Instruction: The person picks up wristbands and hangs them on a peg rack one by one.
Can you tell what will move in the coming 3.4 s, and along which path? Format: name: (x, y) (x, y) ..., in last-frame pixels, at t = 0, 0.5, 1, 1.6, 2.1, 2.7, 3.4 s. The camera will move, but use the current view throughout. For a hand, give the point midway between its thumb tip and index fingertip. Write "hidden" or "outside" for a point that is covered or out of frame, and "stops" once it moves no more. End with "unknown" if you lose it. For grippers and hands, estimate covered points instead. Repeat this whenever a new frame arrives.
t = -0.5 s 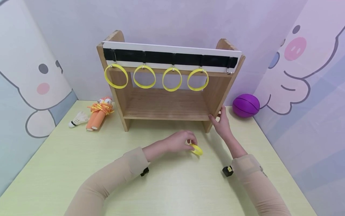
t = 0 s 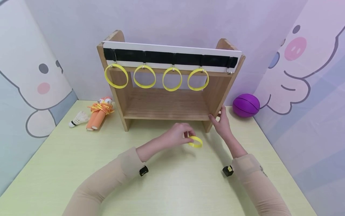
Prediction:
yellow wristband: (195, 142) (199, 132) (207, 119) (217, 97) (228, 82) (223, 79) (226, 82)
left hand: (195, 141) (197, 131) (201, 116) (207, 98) (219, 86) (219, 84) (215, 93)

